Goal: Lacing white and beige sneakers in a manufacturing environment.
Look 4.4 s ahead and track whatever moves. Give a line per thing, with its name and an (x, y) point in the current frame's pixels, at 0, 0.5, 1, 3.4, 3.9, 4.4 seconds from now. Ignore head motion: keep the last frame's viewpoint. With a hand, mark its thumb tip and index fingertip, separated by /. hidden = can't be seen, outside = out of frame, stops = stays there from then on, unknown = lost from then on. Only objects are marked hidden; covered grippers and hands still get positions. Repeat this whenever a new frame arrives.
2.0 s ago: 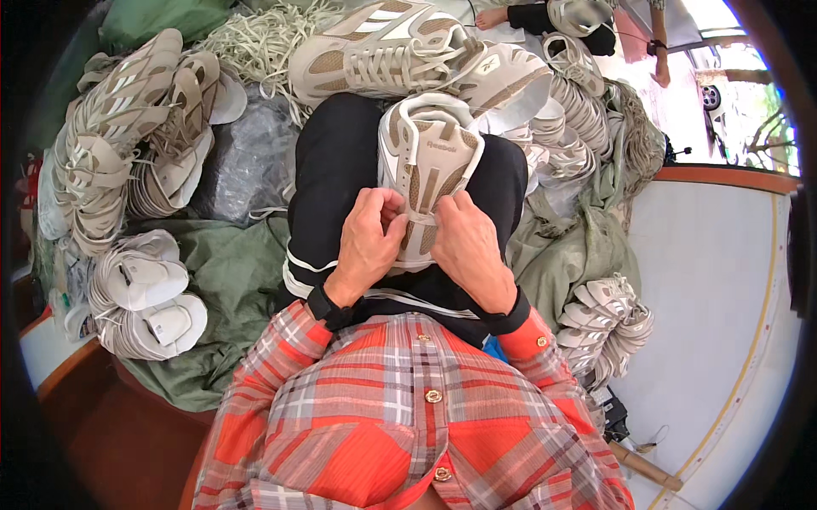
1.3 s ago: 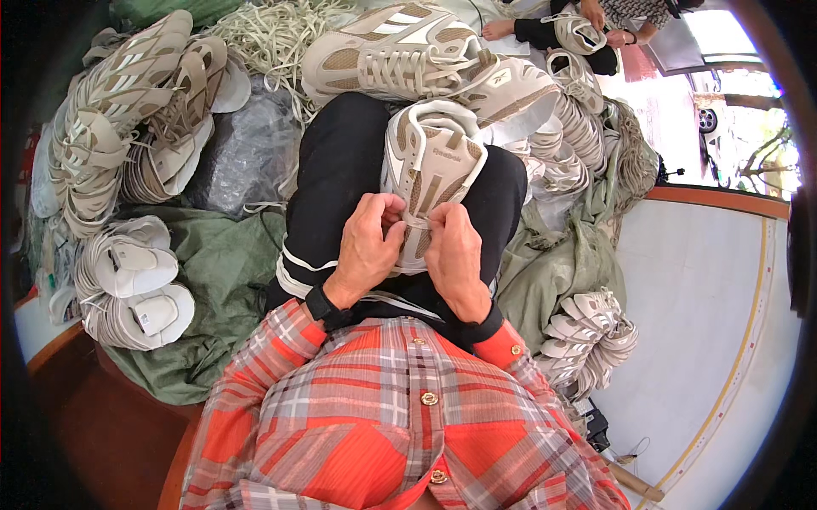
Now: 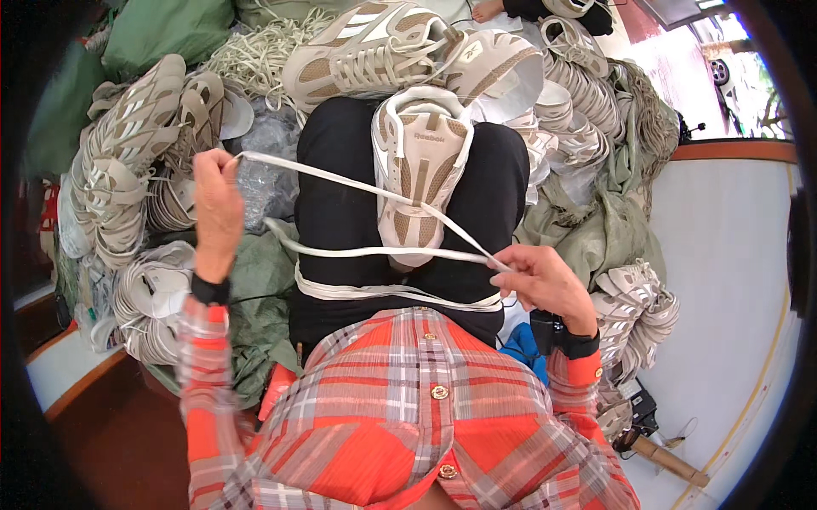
flat off-white shoelace: (419, 205) (412, 207) (415, 204) (434, 259) (433, 198) (411, 193)
left hand: (237, 158)/(236, 161) (76, 265)/(71, 265) (173, 187)/(195, 173) (407, 205)/(413, 192) (420, 212)/(411, 207) (164, 239)/(159, 248)
right hand: (503, 276)/(498, 262) (669, 266)/(669, 258) (578, 239)/(563, 222) unknown

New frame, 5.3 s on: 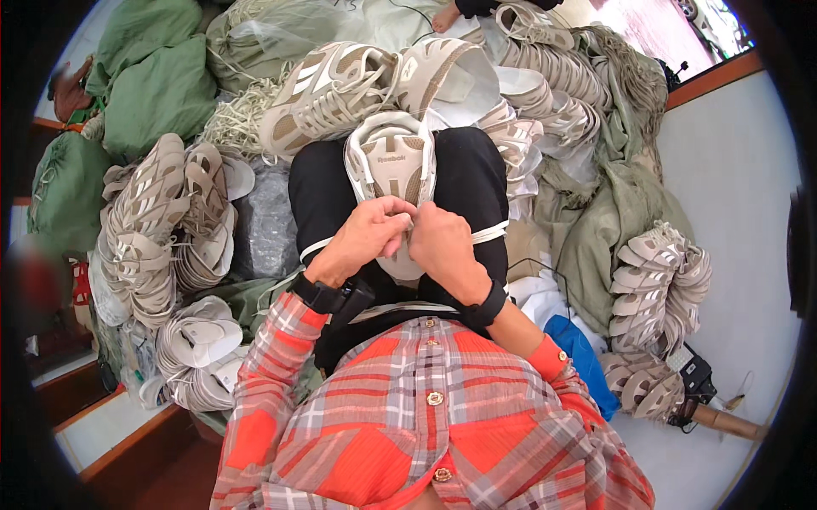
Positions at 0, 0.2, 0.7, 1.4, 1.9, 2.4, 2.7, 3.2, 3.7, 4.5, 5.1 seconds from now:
flat off-white shoelace: (408, 222) (410, 223) (412, 220) (401, 219) (387, 216) (375, 214) (391, 222) (349, 242) (386, 280) (394, 230) (397, 235)
left hand: (404, 219)/(416, 216) (403, 224)/(418, 216) (399, 221)/(397, 213) (353, 204)/(355, 215) (55, 207)/(61, 199) (85, 105)/(99, 90) (366, 238)/(356, 238) (224, 325)/(229, 331) (180, 331)/(184, 329) (380, 229)/(374, 236) (386, 238)/(379, 241)
right hand: (420, 221)/(425, 221) (422, 220)/(423, 223) (424, 225)/(426, 222) (433, 262)/(447, 258) (452, 251)/(456, 235) (384, 163)/(393, 184) (401, 103)/(401, 100) (485, 147)/(502, 167) (495, 266)/(493, 253) (399, 223)/(392, 216) (402, 218)/(399, 226)

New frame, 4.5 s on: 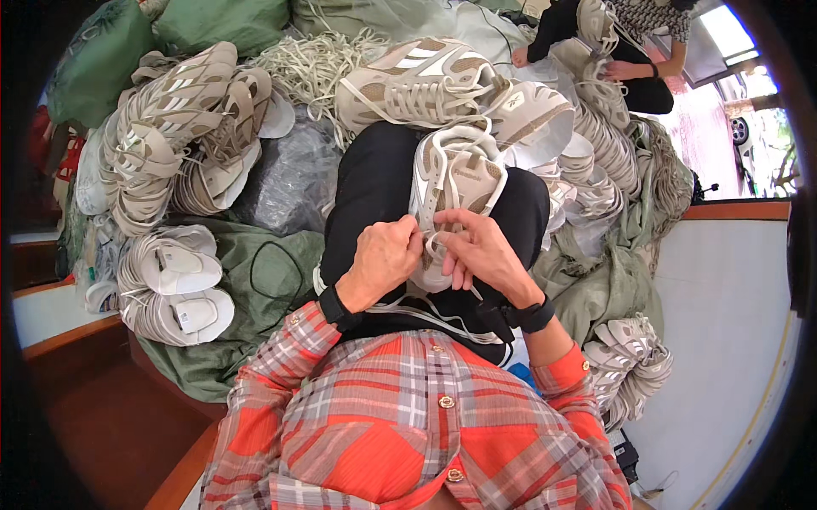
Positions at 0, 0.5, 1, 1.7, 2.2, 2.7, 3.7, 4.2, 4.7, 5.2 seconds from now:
flat off-white shoelace: (434, 238) (434, 243) (432, 247) (447, 242) (424, 228) (419, 235) (452, 245) (456, 238) (444, 221) (441, 220)
left hand: (419, 232)/(410, 236) (421, 241)/(413, 243) (423, 238)/(422, 253) (427, 244)/(414, 247) (367, 248)/(378, 238) (446, 212)/(471, 197) (456, 223)/(461, 220) (455, 226)/(462, 222) (428, 197)/(423, 196) (419, 190)/(420, 207)
right hand: (445, 235)/(436, 224) (448, 231)/(438, 236) (444, 228)/(442, 231) (526, 155)/(512, 153) (720, 276)/(719, 266) (666, 290)/(670, 277) (472, 239)/(473, 236) (469, 238)/(472, 239) (465, 241)/(469, 234) (461, 225)/(472, 215)

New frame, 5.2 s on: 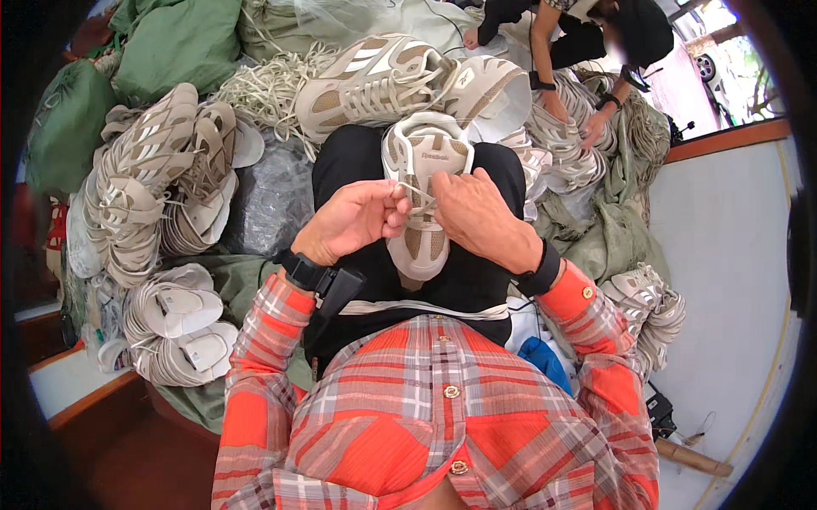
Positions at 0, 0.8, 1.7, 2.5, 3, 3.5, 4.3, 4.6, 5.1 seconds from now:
flat off-white shoelace: (419, 208) (423, 208) (397, 216) (405, 213) (404, 215) (423, 195) (417, 205) (443, 202) (449, 206)
right hand: (440, 209)/(449, 196) (444, 198)/(467, 204) (432, 222)/(430, 203) (424, 213)/(423, 198) (419, 202)/(410, 194) (545, 158)/(538, 160) (668, 219)/(669, 215) (483, 203)/(480, 199) (468, 209)/(467, 197)

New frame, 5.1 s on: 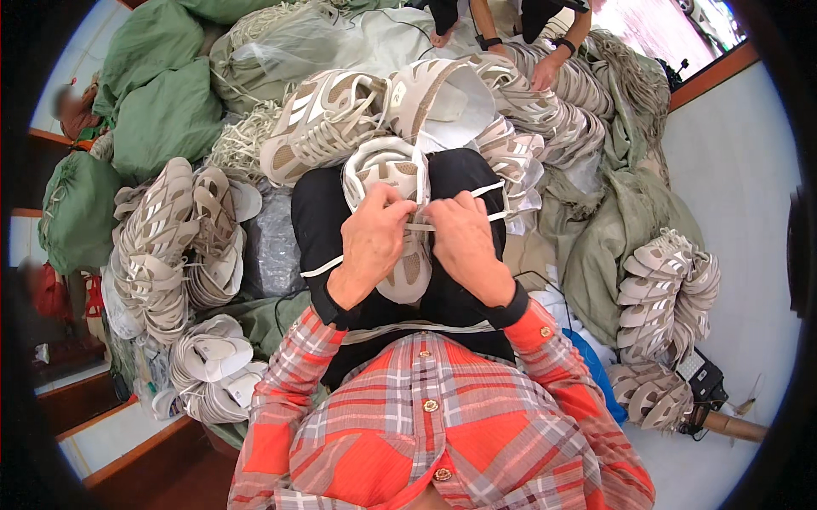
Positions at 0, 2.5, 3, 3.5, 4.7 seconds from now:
beige and white sneaker upper: (394, 217) (408, 230) (408, 230) (398, 220) (397, 219)
flat off-white shoelace: (416, 227) (407, 245) (644, 467) (407, 223) (397, 232)
left hand: (405, 214)/(411, 205) (401, 30)/(404, 66) unknown

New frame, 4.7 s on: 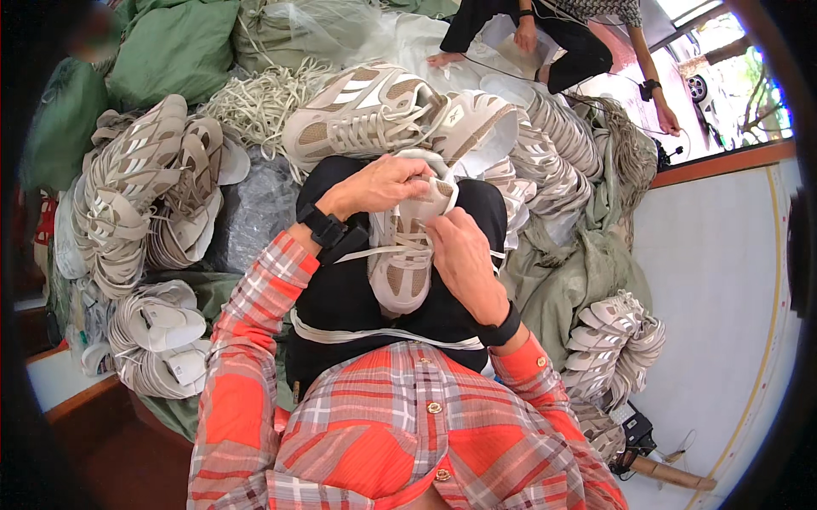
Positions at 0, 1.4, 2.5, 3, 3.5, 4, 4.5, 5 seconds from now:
flat off-white shoelace: (408, 245) (406, 244) (424, 233) (411, 232) (406, 236) (377, 234) (395, 248) (391, 240)
left hand: (429, 189)/(429, 181) (430, 187)/(427, 180) (406, 235)/(400, 215) (398, 218)/(400, 215) (272, 214)/(271, 209) (150, 244)/(151, 241) (185, 190)/(196, 180) (374, 218)/(368, 219)
right hand: (434, 230)/(437, 231) (424, 234)/(428, 228) (465, 228)/(469, 226) (451, 214)/(447, 201) (448, 249)/(449, 261) (403, 216)/(400, 205) (318, 374)/(318, 366) (405, 221)/(404, 213)

